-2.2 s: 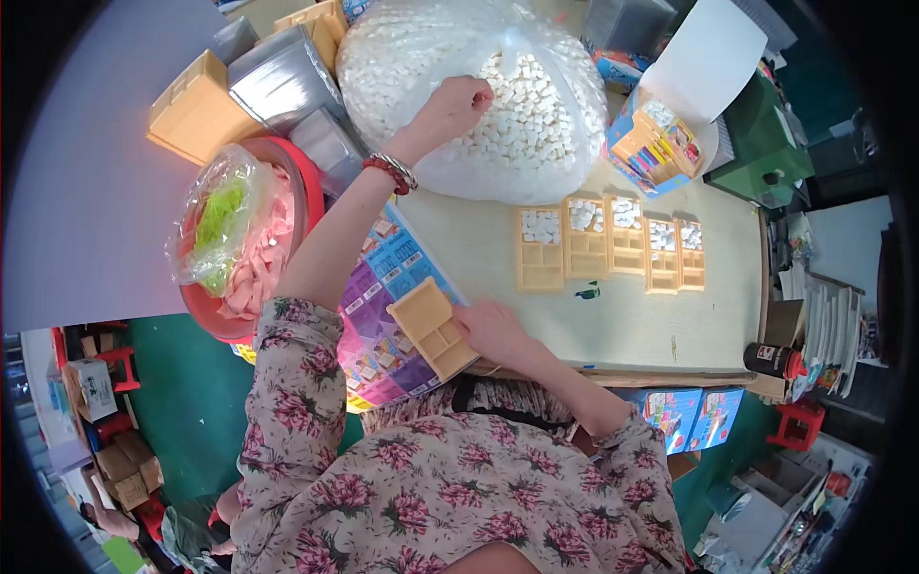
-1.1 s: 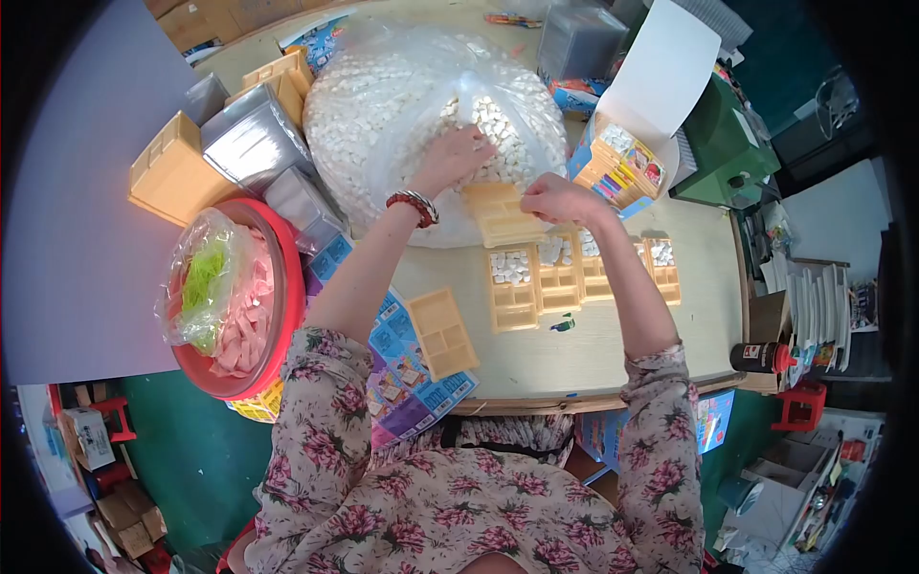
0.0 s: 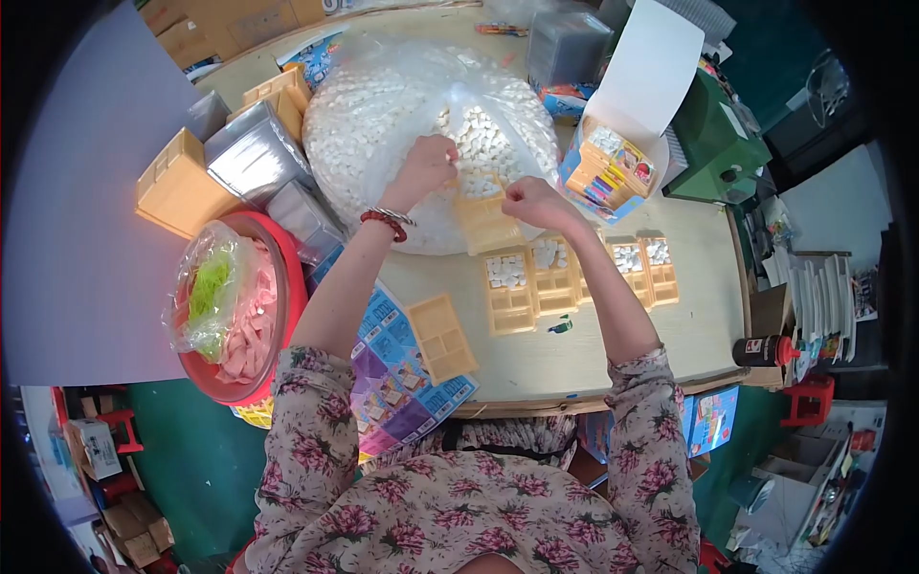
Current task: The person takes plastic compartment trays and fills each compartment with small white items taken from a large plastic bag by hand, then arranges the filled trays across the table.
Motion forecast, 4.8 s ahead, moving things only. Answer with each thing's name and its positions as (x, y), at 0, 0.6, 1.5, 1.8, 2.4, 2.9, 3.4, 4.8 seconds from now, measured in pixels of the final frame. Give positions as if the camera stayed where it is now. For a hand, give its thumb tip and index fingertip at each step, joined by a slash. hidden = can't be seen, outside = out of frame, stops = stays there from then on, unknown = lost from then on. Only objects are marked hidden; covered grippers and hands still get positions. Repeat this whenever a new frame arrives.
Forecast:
tan plastic compartment tray: (487, 214) (502, 221) (468, 298) (496, 294) (487, 297) stops
tan plastic compartment tray: hidden hidden hidden hidden hidden (451, 338) (429, 341) (432, 340)
left hand: (452, 171)/(452, 157) (433, 220)/(436, 212) (427, 236)/(427, 227) (421, 237)/(424, 225) (433, 207)/(435, 197) (437, 168)/(437, 165) (433, 174)/(433, 169) (416, 339)/(418, 339)
right hand: (508, 209)/(523, 210) (527, 214)/(536, 220) (487, 294)/(496, 298) (519, 286)/(524, 290) (466, 323)/(480, 326) (473, 324)/(483, 328) (451, 331)/(460, 334) (425, 352)/(438, 358)

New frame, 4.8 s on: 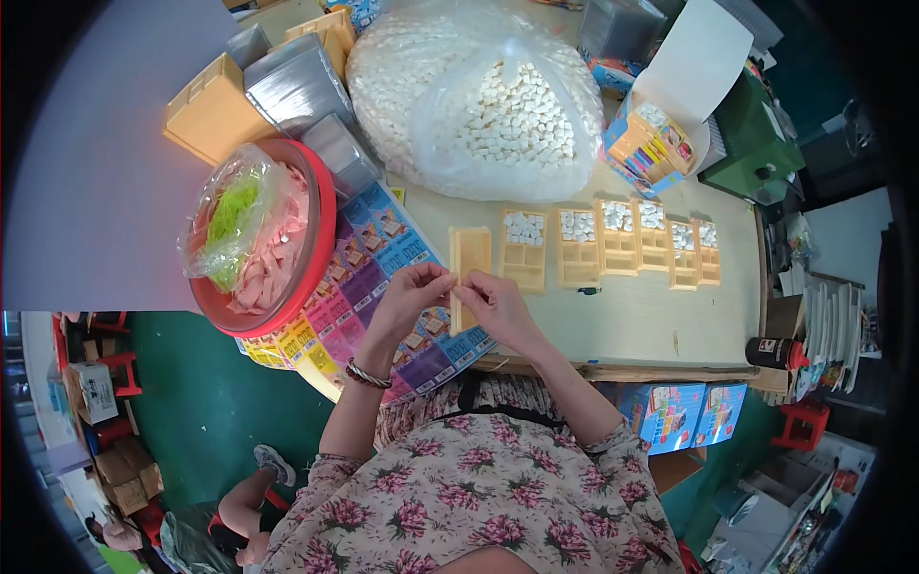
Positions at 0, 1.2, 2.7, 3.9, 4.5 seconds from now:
tan plastic compartment tray: (471, 278) (549, 185) (540, 168) (503, 243) (489, 249)
tan plastic compartment tray: (465, 281) (415, 291) stops
left hand: (449, 278)/(451, 280) (442, 198)/(439, 197) (480, 142)/(483, 134) (406, 165)/(411, 156) (381, 205)/(387, 199)
right hand: (459, 291)/(471, 300) (542, 213)/(552, 215) (530, 182)/(536, 185) (496, 284)/(503, 285) (468, 261)/(471, 265)

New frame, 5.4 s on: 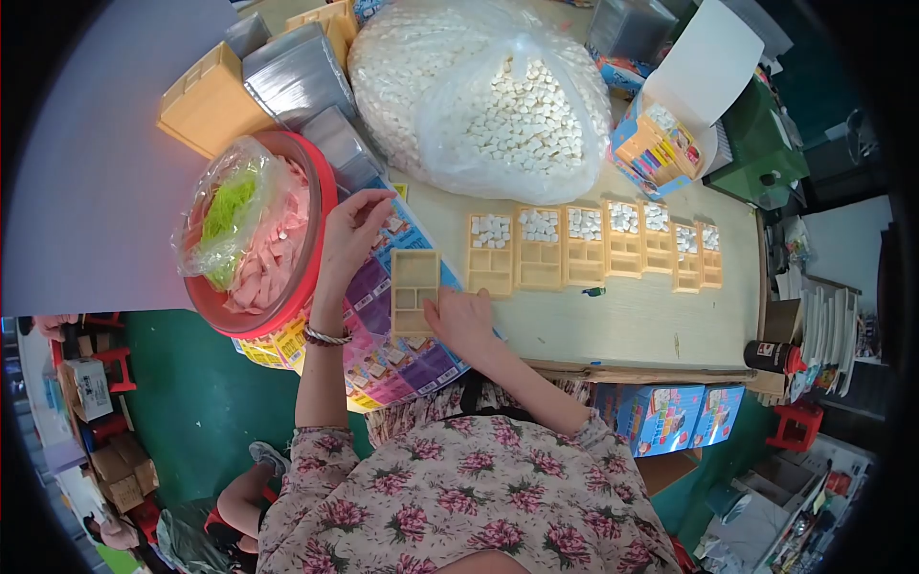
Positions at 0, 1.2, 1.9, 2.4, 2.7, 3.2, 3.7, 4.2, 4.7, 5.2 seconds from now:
tan plastic compartment tray: (538, 247) (538, 247) (538, 247) (538, 247) (538, 247) (538, 247) (538, 247) (548, 245) (560, 246) (563, 251)
tan plastic compartment tray: (415, 291) (545, 168) (544, 156) (625, 216) (705, 283) (740, 270) (731, 256) (740, 254) (743, 241) (743, 239)
tan plastic compartment tray: (686, 257) (686, 257) (686, 257) (686, 257) (686, 257) (686, 257) (686, 257) (691, 252) (697, 233) (707, 239)
tan plastic compartment tray: (711, 255) (711, 255) (711, 255) (711, 255) (711, 255) (711, 255) (711, 255) (718, 250) (722, 236) (727, 237)
left hand: (386, 203)/(392, 197) (550, 150)/(555, 139) (493, 131)/(501, 121) (486, 151)/(496, 142) (520, 263)/(537, 233) (573, 324)/(599, 289) (559, 320)/(574, 280) (576, 322)/(587, 280) (586, 318)/(598, 278) (535, 299)/(533, 254)
right hand: (432, 304)/(446, 308) (562, 164)/(571, 173) (565, 152)/(570, 158) (643, 221)/(648, 229) (714, 292)/(715, 299) (750, 276)/(749, 282) (737, 258)/(744, 257) (697, 252)/(718, 240) (705, 233)/(724, 226) (637, 257)/(655, 227)

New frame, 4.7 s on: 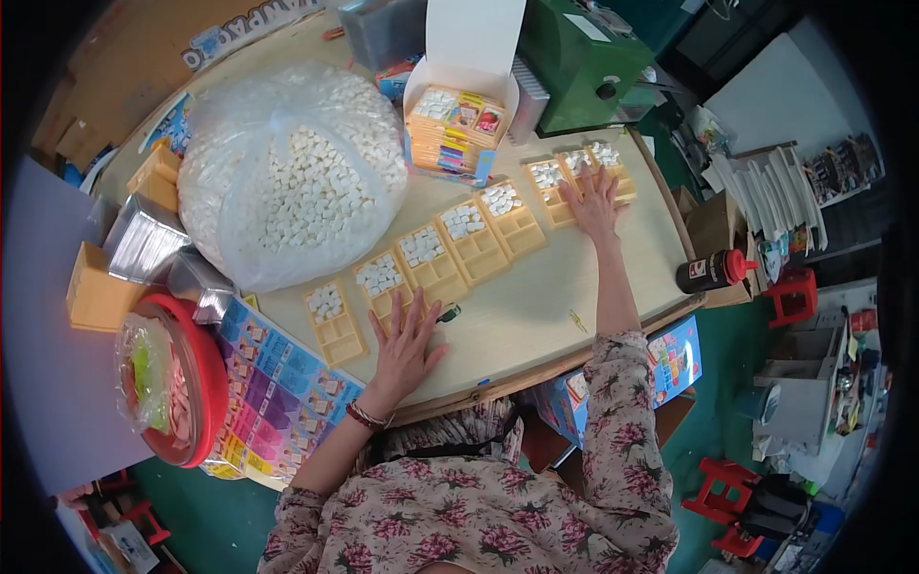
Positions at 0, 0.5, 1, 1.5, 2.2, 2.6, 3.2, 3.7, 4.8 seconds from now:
tan plastic compartment tray: (388, 291) (387, 297) (396, 293) (405, 282) stops
tan plastic compartment tray: (335, 321) (332, 316) (353, 309) (359, 297) stops
tan plastic compartment tray: (431, 264) (432, 267) (439, 262) (444, 251) stops
tan plastic compartment tray: (513, 218) (511, 216) (529, 212) (532, 209) stops
stack of tan plastic trays: hidden hidden hidden hidden hidden hidden (81, 270) (69, 269) (309, 373)
left hand: (444, 347)/(436, 304) (383, 353)/(357, 315) (408, 347)/(387, 310) (416, 332)/(395, 293) (252, 427)/(248, 420) (129, 423)/(133, 418) (91, 312)/(70, 262) (81, 302)/(65, 262) (294, 366)/(324, 357)
right hand: (562, 187)/(586, 166) (479, 258)/(483, 218) (499, 241)/(506, 208) (507, 236)/(514, 206) (317, 359)/(307, 349) (222, 368)/(226, 364) (333, 420)/(339, 419) (335, 411)/(339, 409) (341, 369)/(345, 336)

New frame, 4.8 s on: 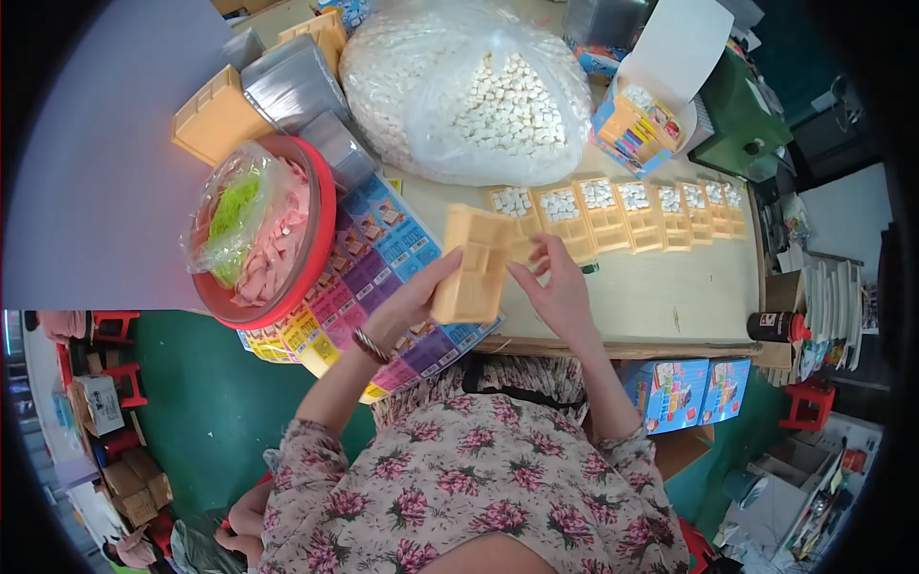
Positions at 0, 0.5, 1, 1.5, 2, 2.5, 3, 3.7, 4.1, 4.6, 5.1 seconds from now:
tan plastic compartment tray: (485, 265) (472, 318) (473, 293) (462, 271) (456, 270) (531, 207) (533, 151) (533, 151) (533, 196) (525, 255) (469, 235)
tan plastic compartment tray: hidden hidden hidden hidden hidden (461, 271) (461, 271) (461, 271) (461, 271) (443, 269) (423, 294)
stack of tan plastic trays: (468, 265) (459, 324) (458, 295) (451, 272) (450, 271) (461, 273) (461, 273) (461, 273) (461, 273) (447, 268) (422, 294)
left hand: (459, 252)/(479, 258) (450, 264)/(482, 279) (465, 294)/(472, 284) (445, 266)/(454, 261) (439, 255)/(444, 251) (493, 187)/(497, 171) (540, 114)/(523, 101) (480, 102)/(482, 94) (426, 242)/(407, 213) (413, 250)/(409, 231) (389, 275)/(385, 255)
right hand: (514, 270)/(529, 242) (492, 288)/(487, 256) (487, 295)/(495, 299) (483, 269)/(489, 270) (481, 266)/(486, 270) (558, 198)/(567, 203) (548, 147)/(565, 158) (558, 144)/(565, 148) (562, 188)/(569, 191) (552, 252)/(557, 251) (489, 235)/(498, 239)

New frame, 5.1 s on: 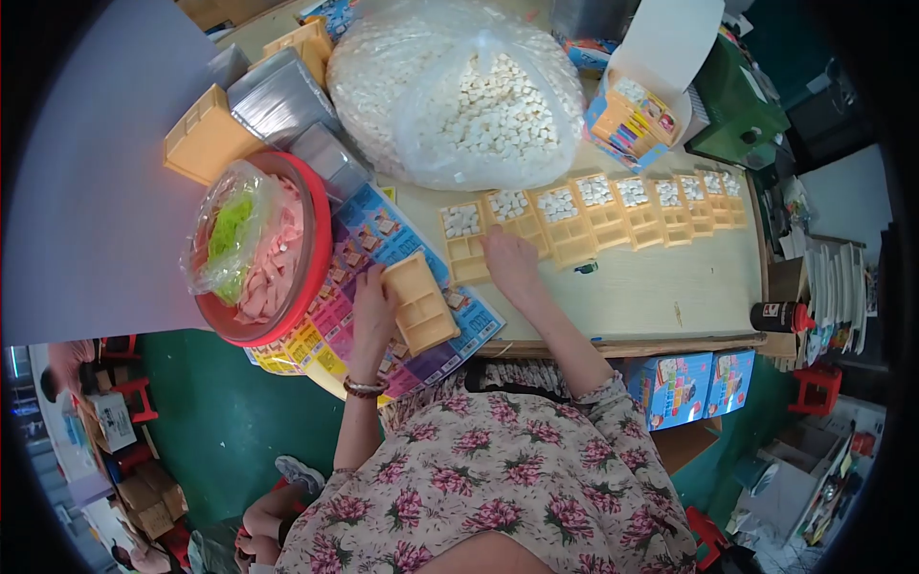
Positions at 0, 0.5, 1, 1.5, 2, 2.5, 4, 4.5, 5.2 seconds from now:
tan plastic compartment tray: (421, 304) (410, 297) (410, 295) (528, 191) (534, 150) (531, 132) (751, 263) stops
left hand: (388, 285)/(382, 266) (382, 281)/(373, 265) (369, 259)/(354, 243) (494, 106)/(489, 94) (526, 115)/(520, 109) (459, 99)/(463, 90) (444, 134)/(447, 122) (448, 131)/(450, 117) (356, 208)/(356, 193)
right hand: (485, 240)/(494, 244) (425, 287)/(440, 281) (433, 292)/(441, 294) (550, 187)/(563, 196) (543, 152)/(558, 159) (545, 136)/(553, 141) (760, 262)/(758, 261) (749, 252)/(751, 249) (492, 118)/(499, 117)

